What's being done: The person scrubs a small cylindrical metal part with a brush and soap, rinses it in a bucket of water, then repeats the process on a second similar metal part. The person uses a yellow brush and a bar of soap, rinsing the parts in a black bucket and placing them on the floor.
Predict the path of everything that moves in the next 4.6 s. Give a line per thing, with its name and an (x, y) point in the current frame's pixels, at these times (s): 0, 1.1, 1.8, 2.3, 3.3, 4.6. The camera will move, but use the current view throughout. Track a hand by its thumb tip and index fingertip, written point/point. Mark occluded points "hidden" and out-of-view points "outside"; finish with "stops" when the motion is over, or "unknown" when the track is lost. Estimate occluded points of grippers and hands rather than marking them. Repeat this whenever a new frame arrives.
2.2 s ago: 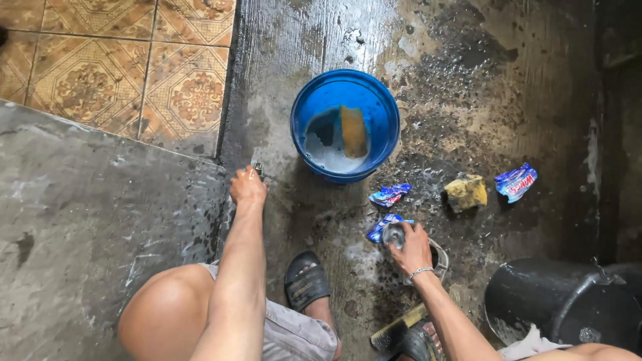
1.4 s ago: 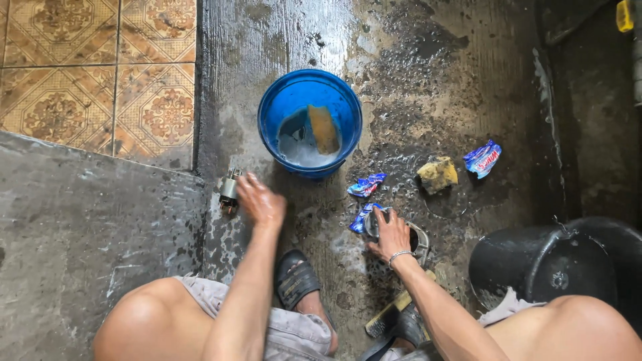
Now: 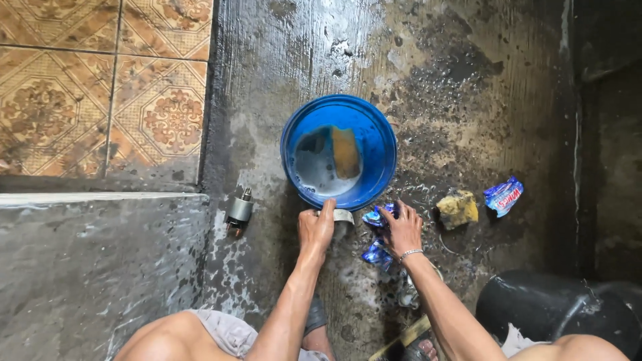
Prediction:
round metal end cap: (341, 218) (386, 319) (381, 308) stops
blue plastic bucket: (338, 152) (352, 205) stops
crumpled blue detergent sachet: (378, 216) (426, 223) (392, 194) (387, 190) (392, 182) (390, 195)
left hand: (333, 201)/(330, 222) (408, 290)/(393, 265) (400, 278)/(389, 271) (403, 277)/(391, 271) stops
right hand: (382, 231)/(382, 211) (422, 229)/(440, 209) (396, 198)/(375, 187) (378, 196)/(378, 186) (383, 186)/(388, 185) (380, 199)/(380, 192)

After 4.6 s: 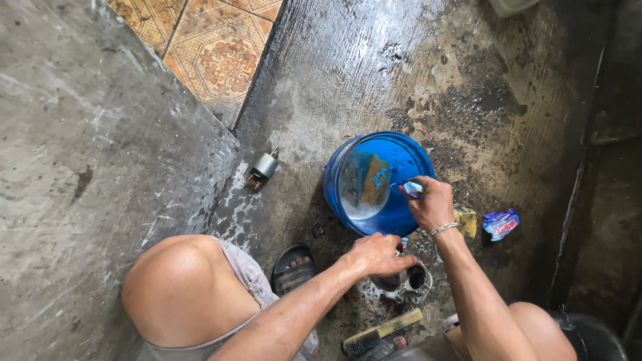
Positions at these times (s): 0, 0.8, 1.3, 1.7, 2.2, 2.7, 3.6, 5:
round metal end cap: (386, 279) (389, 255) (358, 168) (342, 154) (346, 156) (341, 151) (355, 162) (399, 228)
blue plastic bucket: (379, 186) (379, 186) (379, 186) (379, 186) (380, 188) (386, 210) (390, 221) (383, 212)
yellow-orange sponge: (374, 180) (374, 180) (374, 180) (366, 196) (354, 215) hidden hidden (450, 239)
crumpled blue detergent sachet: (412, 189) (436, 205) (401, 243) stops
left hand: (418, 259)/(400, 254) (415, 224)/(393, 235) (346, 144)/(356, 152) (324, 134)/(336, 143) (331, 134)/(343, 145) (326, 133)/(337, 144) (344, 139)/(353, 150) (408, 203)/(404, 212)
right hand: (403, 189)/(404, 184) (427, 206)/(431, 194) (424, 226)/(452, 217) (366, 170)/(367, 178) (344, 210)/(346, 203) (349, 226)/(357, 220) (353, 219)/(358, 221) (450, 220)/(443, 218)

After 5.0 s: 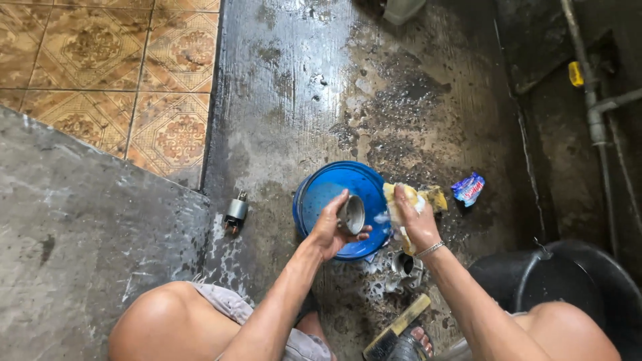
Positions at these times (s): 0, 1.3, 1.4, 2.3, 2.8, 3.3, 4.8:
round metal end cap: (351, 215) (411, 258) (414, 252) (406, 241) (412, 234) (389, 273) (403, 263)
wooden-handled brush: (397, 327) (397, 327) (397, 327) (397, 327) (397, 327) (397, 327) (424, 269)
yellow-orange sponge: (399, 209) (469, 251) (485, 246) (492, 248) (441, 265) (362, 223) (362, 223)
left hand: (349, 191)/(353, 201) (413, 240)/(421, 242) (414, 233)/(424, 231) (400, 218)/(414, 224) (405, 213)/(415, 227) (401, 264)/(402, 266) (396, 244)/(399, 249)
right hand: (391, 192)/(390, 194) (415, 242)/(432, 239) (433, 238)/(451, 229) (437, 239)/(440, 234) (398, 265)/(399, 259) (382, 199)/(376, 190) (421, 301)/(429, 282)

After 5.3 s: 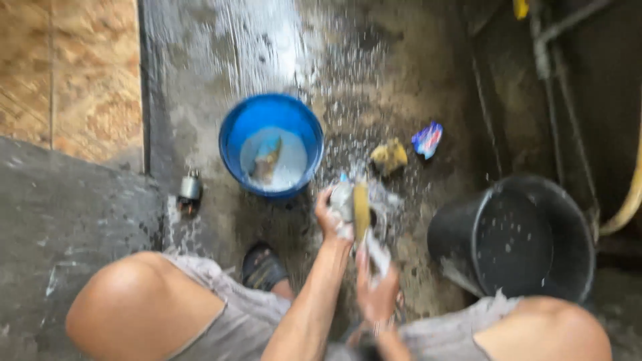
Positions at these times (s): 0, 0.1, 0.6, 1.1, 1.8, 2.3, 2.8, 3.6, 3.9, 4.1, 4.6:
round metal end cap: (344, 202) (344, 204) (332, 199) (343, 206) (332, 197) (335, 201) (333, 200) (327, 192) (329, 197) (341, 203) (324, 199)
wooden-handled brush: (362, 217) (363, 211) (352, 222) (365, 184) (352, 220) (357, 186) (351, 201) (351, 216) (355, 219) (365, 183) (345, 212)
left hand: (331, 189)/(332, 192) (332, 193)/(333, 200) (317, 188)/(318, 191) (331, 189)/(342, 189) (318, 183)/(326, 186) (318, 188)/(325, 205) (317, 186)/(343, 174) (307, 182)/(326, 173) (310, 184)/(329, 177) (326, 189)/(346, 184) (304, 186)/(317, 184)
right hand: (362, 255)/(365, 246) (363, 241)/(364, 233) (351, 258)/(353, 253) (362, 210)/(368, 199) (348, 258)/(349, 253) (351, 211)/(361, 199) (350, 234)/(356, 227) (347, 250)/(353, 237) (348, 252)/(351, 244) (357, 208)/(366, 197) (343, 242)/(344, 235)

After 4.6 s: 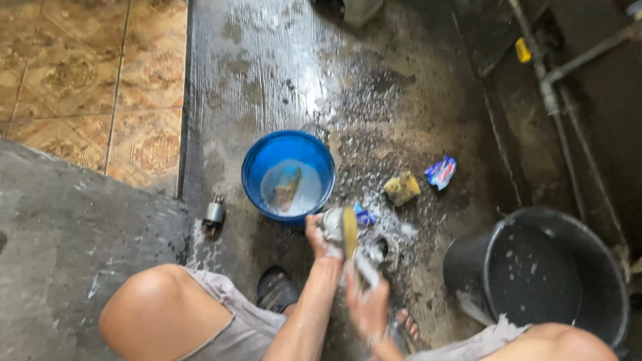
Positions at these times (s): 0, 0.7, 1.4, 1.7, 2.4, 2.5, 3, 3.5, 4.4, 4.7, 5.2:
round metal end cap: (334, 227) (367, 230) (379, 244) (379, 244) (377, 257) (377, 251) (375, 254) (379, 256) (374, 252) stops
wooden-handled brush: (350, 239) (412, 213) (400, 255) (390, 261) (405, 241) (384, 264) (404, 246) (409, 246) (395, 257) (378, 277) (399, 248)
left hand: (315, 214)/(328, 212) (355, 207)/(372, 215) (374, 223)/(384, 232) (372, 226)/(384, 233) (375, 235)/(381, 239) (380, 237)/(386, 241) (379, 233)/(381, 233) (385, 236)/(388, 234) (381, 234)/(384, 233) (387, 239)/(388, 236) (384, 231)/(388, 230)
right hand: (348, 268)/(351, 262) (423, 225)/(422, 212) (425, 221)/(424, 228) (414, 226)/(413, 231) (420, 217)/(423, 222) (404, 227)/(406, 230) (422, 218)/(427, 211) (425, 218)/(434, 214) (413, 221)/(418, 215) (402, 233)/(405, 230) (421, 217)/(426, 218)

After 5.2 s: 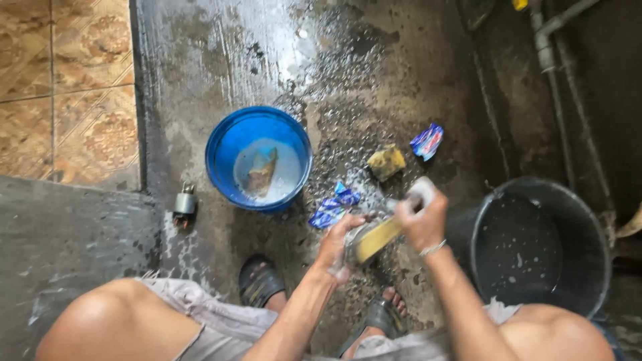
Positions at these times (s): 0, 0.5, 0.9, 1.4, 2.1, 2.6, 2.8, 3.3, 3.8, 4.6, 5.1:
round metal end cap: (358, 241) (362, 246) (354, 239) (356, 239) (355, 248) (359, 249) (357, 245) (357, 247) (359, 236) (347, 223) (351, 230)
wooden-handled brush: (382, 236) (389, 219) (347, 262) (352, 263) (389, 225) (393, 229) (370, 254) (364, 271) (354, 252) (373, 224) (344, 270)
left hand: (365, 220)/(370, 217) (364, 218)/(374, 222) (357, 223)/(366, 227) (359, 223)/(366, 225) (358, 220)/(366, 216) (364, 223)/(368, 221) (363, 228)/(367, 226) (362, 228)/(365, 232) (359, 217)/(369, 218) (332, 201)/(349, 200) (338, 202)/(351, 206)
right hand: (405, 201)/(411, 203) (413, 194)/(421, 200) (367, 216)/(377, 226) (374, 220)/(378, 229) (407, 201)/(413, 206) (407, 198)/(418, 205) (384, 213)/(389, 213) (365, 221)/(377, 224) (379, 218)/(388, 227) (389, 210)/(393, 222) (367, 225)/(378, 238)

